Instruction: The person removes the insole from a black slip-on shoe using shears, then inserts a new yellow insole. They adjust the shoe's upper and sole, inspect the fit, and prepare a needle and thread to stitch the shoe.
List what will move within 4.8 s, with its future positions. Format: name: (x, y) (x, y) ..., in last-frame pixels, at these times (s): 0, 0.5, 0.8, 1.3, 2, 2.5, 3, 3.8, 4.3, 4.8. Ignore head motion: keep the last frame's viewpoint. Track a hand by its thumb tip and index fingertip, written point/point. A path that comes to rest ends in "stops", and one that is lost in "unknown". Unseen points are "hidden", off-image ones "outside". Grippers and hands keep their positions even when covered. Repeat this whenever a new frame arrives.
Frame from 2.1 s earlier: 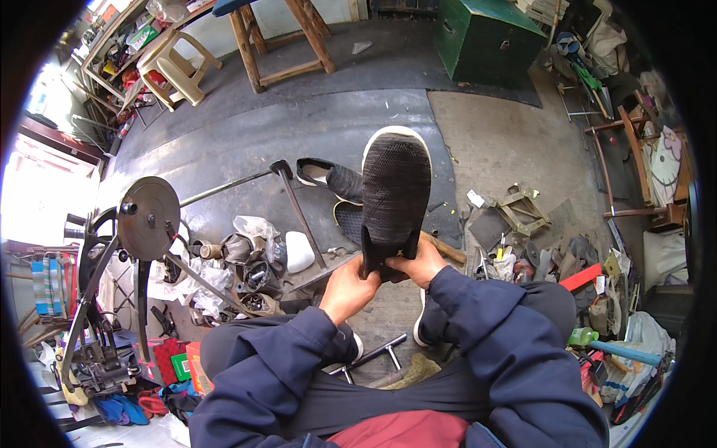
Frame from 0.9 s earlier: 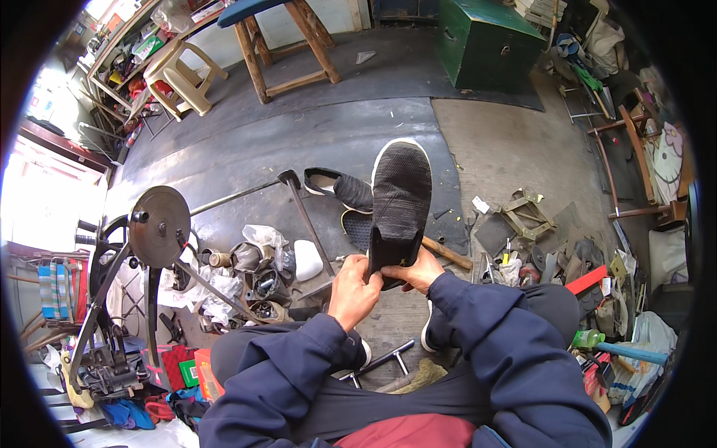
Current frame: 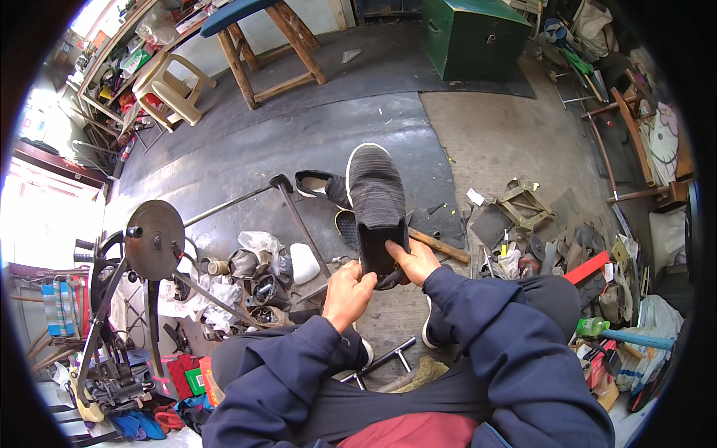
black slip-on shoe with white sole: (378, 213) (363, 221) (370, 226) (370, 225) (376, 229) (369, 224) (376, 229) (376, 234) (393, 235) (396, 229)
left hand: (375, 275)/(367, 280) (370, 269)/(367, 256) (367, 272)/(366, 252) (376, 282)/(367, 248) (367, 280)/(363, 259) (366, 258)/(362, 244) (371, 265)/(362, 247) (370, 263)/(364, 249) (385, 273)/(371, 245) (352, 230)/(372, 216)
right hand: (385, 249)/(390, 243) (389, 250)/(394, 243) (377, 270)/(382, 251) (378, 277)/(382, 251) (382, 271)/(382, 249) (380, 273)/(376, 260) (393, 260)/(385, 241) (391, 259)/(390, 243) (403, 268)/(396, 248) (412, 252)/(402, 245)

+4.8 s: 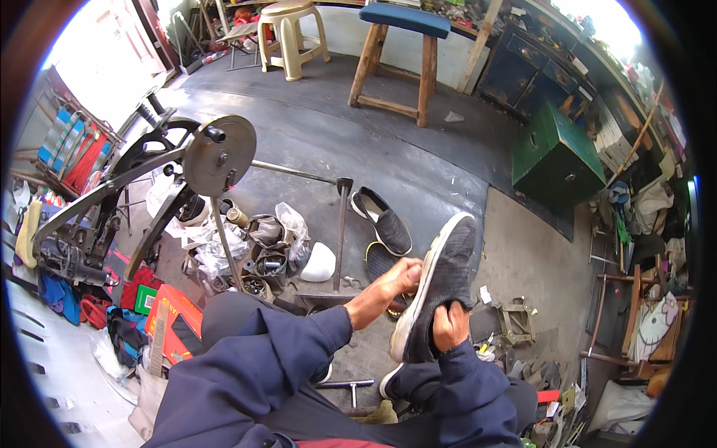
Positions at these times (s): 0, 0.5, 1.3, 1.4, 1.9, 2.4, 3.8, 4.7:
black slip-on shoe with white sole: (439, 287) (415, 303) (406, 309) (404, 308) (411, 309) (402, 302) (408, 309) (407, 310)
left hand: (418, 269)/(426, 266) (403, 241)/(434, 248) (391, 244)/(422, 250) (390, 244)/(422, 250) (395, 247)/(425, 255) (387, 241)/(418, 249) (387, 251)/(411, 253) (388, 255)/(417, 261)
right hand: (435, 311)/(432, 301) (403, 309)/(404, 285) (395, 307)/(394, 282) (396, 308)/(395, 284) (404, 303)/(399, 286) (405, 311)/(401, 293) (409, 315)/(400, 300) (403, 305)/(395, 291)

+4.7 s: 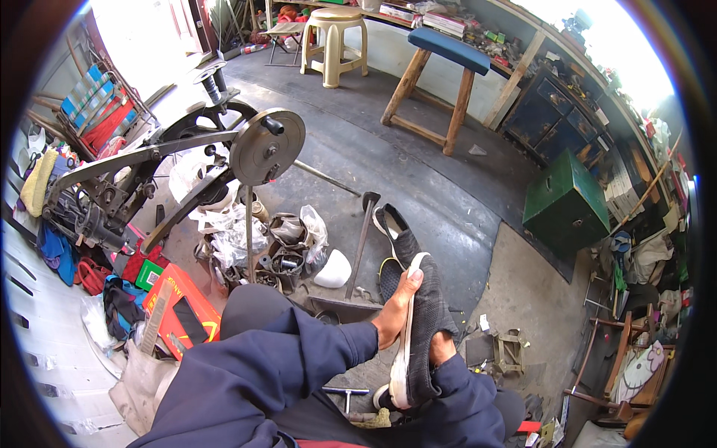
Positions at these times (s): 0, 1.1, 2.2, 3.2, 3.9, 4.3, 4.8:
black slip-on shoe with white sole: (422, 324) (416, 322) (392, 295) (388, 286) stops
left hand: (415, 270)/(437, 280) (413, 261)/(435, 273) (379, 234)/(403, 247) (372, 221)/(394, 230) (381, 225)/(402, 239) stops
right hand: (418, 319)/(412, 305) (408, 330)/(406, 313) (399, 337)/(394, 319) (379, 363)/(394, 335) (371, 365)/(387, 342) (371, 364)/(388, 348) (368, 353)/(379, 341)

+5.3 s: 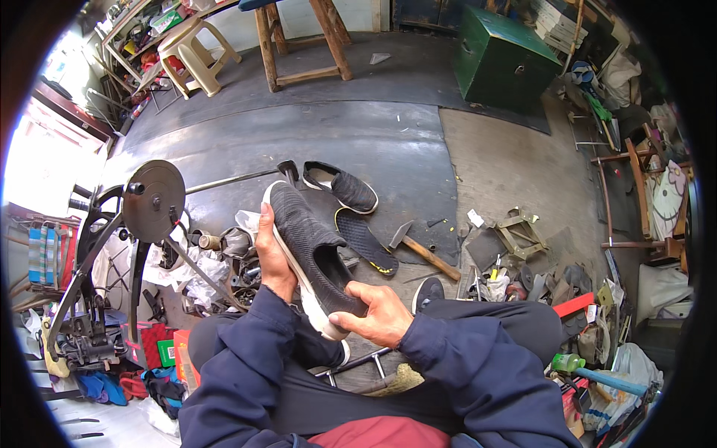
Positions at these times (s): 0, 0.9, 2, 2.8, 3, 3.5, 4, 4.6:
black slip-on shoe with white sole: (311, 258) (311, 256) (378, 238) (408, 184) (405, 188) (407, 183) stops
left hand: (262, 204)/(296, 197) (270, 204)/(300, 198) (323, 222)/(318, 208) (378, 287)/(375, 265) (381, 288)/(378, 266) (389, 294)/(388, 272) (377, 292)/(375, 284) (353, 244)/(348, 232)
right hand: (334, 319)/(346, 305) (334, 330)/(349, 303) (375, 293)/(387, 275) (413, 211)/(412, 192) (406, 226)/(406, 206) (422, 203)/(423, 186) (403, 303)/(398, 278) (398, 315)/(392, 288)

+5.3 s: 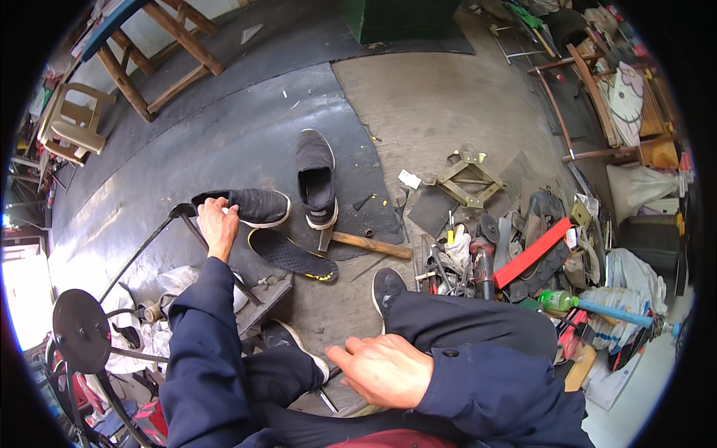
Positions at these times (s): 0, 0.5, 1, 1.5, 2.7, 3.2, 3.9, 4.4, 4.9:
black slip-on shoe with white sole and pale lining: (244, 207) (233, 242) (293, 339) (272, 335) (279, 332) (279, 315) (304, 324) (302, 320) (315, 324)
left hand: (235, 206)/(226, 205) (195, 227)/(193, 242) (227, 363)/(244, 332) (280, 329)/(293, 311) (283, 325)/(299, 313) (304, 325)/(305, 298) (339, 347)/(327, 305) (331, 339)/(336, 312) (345, 340)/(353, 312)
right hand: (348, 378)/(343, 357) (333, 357)/(334, 323) (316, 359)/(298, 286) (301, 361)/(290, 315) (305, 363)/(298, 314) (306, 354)/(292, 311) (326, 291)/(313, 278) (334, 280)/(341, 223) (338, 280)/(347, 238)

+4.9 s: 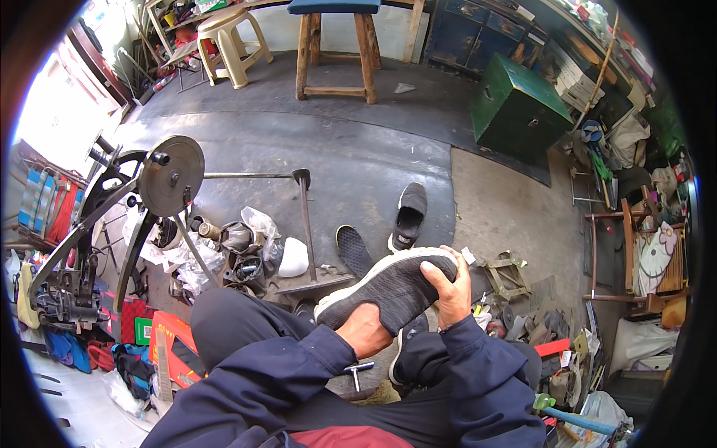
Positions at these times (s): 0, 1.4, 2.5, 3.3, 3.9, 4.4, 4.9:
black slip-on shoe with white sole and pale lining: (389, 291) (381, 286) (398, 271) (404, 267) (406, 265) (419, 263) (408, 262)
left hand: (392, 323)/(413, 300) (382, 267)/(395, 274) (408, 298)/(411, 286) (409, 306)/(417, 285) (409, 313)/(415, 292) (415, 319)/(410, 300) (399, 278)/(408, 281)
right hand: (430, 262)/(439, 247) (395, 287)/(398, 258) (418, 267)/(424, 255) (423, 265)/(427, 252) (416, 270)/(420, 249) (421, 265)/(415, 252) (440, 254)/(414, 250)

